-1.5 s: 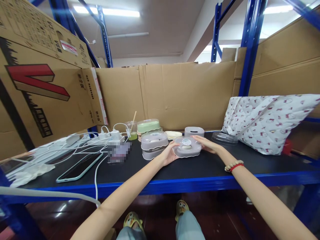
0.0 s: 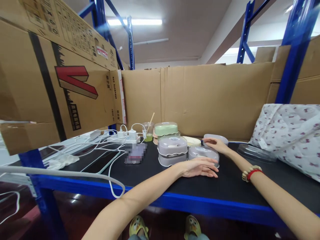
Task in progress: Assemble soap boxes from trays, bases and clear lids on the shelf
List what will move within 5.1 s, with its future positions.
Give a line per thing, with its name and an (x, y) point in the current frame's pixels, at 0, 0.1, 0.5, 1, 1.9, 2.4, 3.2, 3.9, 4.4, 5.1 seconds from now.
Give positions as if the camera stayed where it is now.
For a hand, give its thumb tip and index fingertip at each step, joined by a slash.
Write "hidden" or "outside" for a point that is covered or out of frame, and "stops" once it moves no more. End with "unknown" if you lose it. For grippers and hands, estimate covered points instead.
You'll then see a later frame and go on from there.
cream soap box base: (191, 141) (191, 141) (190, 140) (191, 140) (202, 150) (206, 165) (204, 165) (205, 163) (206, 164) (205, 160)
purple slotted soap tray: (216, 139) (216, 139) (216, 139) (216, 139) (216, 139) (216, 139) (213, 141) (217, 136) (219, 135) (201, 143)
left hand: (216, 168)/(217, 164) (214, 166)/(216, 164) (212, 159)/(215, 161) (200, 158)/(207, 164) (189, 144)/(206, 154) (194, 161)/(205, 162) (193, 155)/(202, 157) (194, 150)/(198, 151) (195, 151)/(200, 151) (184, 143)/(202, 150)
right hand: (204, 144)/(200, 141) (201, 144)/(198, 141) (194, 146)/(192, 142) (196, 144)/(200, 145) (218, 152)/(215, 149) (221, 146)/(219, 143) (213, 144)/(217, 138) (215, 142)/(217, 138) (216, 141)/(219, 139) (211, 153)/(203, 138)

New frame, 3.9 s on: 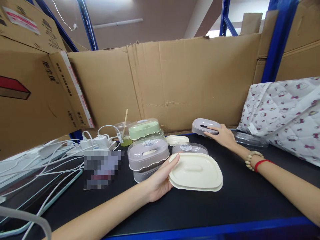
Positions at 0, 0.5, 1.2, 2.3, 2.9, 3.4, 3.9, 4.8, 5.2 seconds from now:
cream soap box base: (195, 171) (197, 173) (195, 171) (194, 162) (199, 169) (198, 181) (198, 175) (195, 173) (195, 172)
purple slotted soap tray: (206, 127) (208, 125) (188, 143) (194, 163) (200, 170) (200, 185) (199, 176) (197, 175) (194, 176)
clear plastic lid: (250, 139) (250, 139) (250, 139) (250, 139) (250, 139) (250, 139) (250, 140) (197, 167) (194, 171)
left hand: (180, 155)/(185, 152) (180, 155)/(187, 153) (164, 149)/(191, 152) (187, 163)/(182, 151) (188, 168)/(190, 162) (186, 170)/(187, 166) (185, 162)/(187, 162) (183, 156)/(193, 161) (185, 161)/(193, 163)
right hand: (205, 135)/(206, 130) (206, 133)/(208, 131) (202, 159)/(190, 137) (201, 141)/(186, 141) (205, 130)/(193, 137) (196, 131)/(192, 127) (232, 143)/(232, 133) (190, 191)/(177, 153) (199, 198)/(179, 154)

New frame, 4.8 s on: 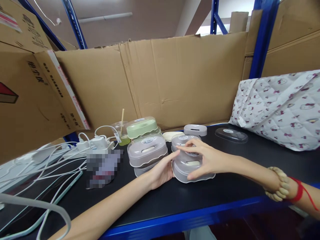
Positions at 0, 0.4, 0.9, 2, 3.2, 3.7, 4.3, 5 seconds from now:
cream soap box base: (192, 165) (192, 164) (192, 164) (199, 158) (199, 158) hidden hidden hidden
purple slotted soap tray: (193, 167) (190, 167) (190, 168) (200, 159) (200, 159) (200, 159) (200, 159) hidden
clear plastic lid: (193, 159) (190, 162) (189, 163) (199, 153) (199, 153) (199, 153) (199, 153) hidden
cream soap box base: (172, 135) (172, 135) (172, 135) hidden (198, 126) (191, 163) (195, 169) (195, 168)
purple slotted soap tray: (195, 130) (195, 130) (195, 130) (195, 130) (195, 130) (195, 130) (197, 130) (189, 151)
left hand: (180, 151)/(190, 154) (182, 154)/(190, 156) (182, 155)/(189, 155) (183, 163)/(187, 167) (199, 184)/(201, 161) (179, 165)/(181, 160) (180, 156)/(190, 157) (175, 147)/(188, 151)
right hand: (187, 180)/(174, 148) (196, 185)/(176, 149) (194, 185)/(176, 151) unknown

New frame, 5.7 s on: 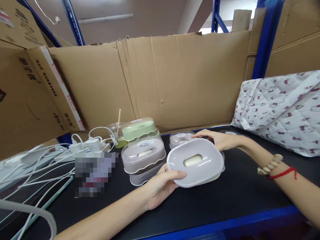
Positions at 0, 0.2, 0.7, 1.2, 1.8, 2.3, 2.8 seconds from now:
cream soap box base: (194, 161) (194, 161) (188, 157) (185, 152) (186, 151) (189, 162) (188, 168)
purple slotted soap tray: (195, 162) (195, 162) (189, 157) (186, 152) (187, 151) (188, 151) (187, 156)
left hand: (189, 175)/(187, 156) (188, 174)/(187, 155) (186, 171)/(182, 151) (180, 160)/(184, 152) (175, 153)/(187, 153) (167, 149)/(188, 155) (173, 152)/(192, 159)
right hand: (205, 155)/(190, 139) (198, 148)/(190, 139) (197, 148)/(185, 144) (195, 149)/(183, 137) (191, 135)/(184, 134) (192, 136)/(186, 134) (192, 174)/(176, 141)

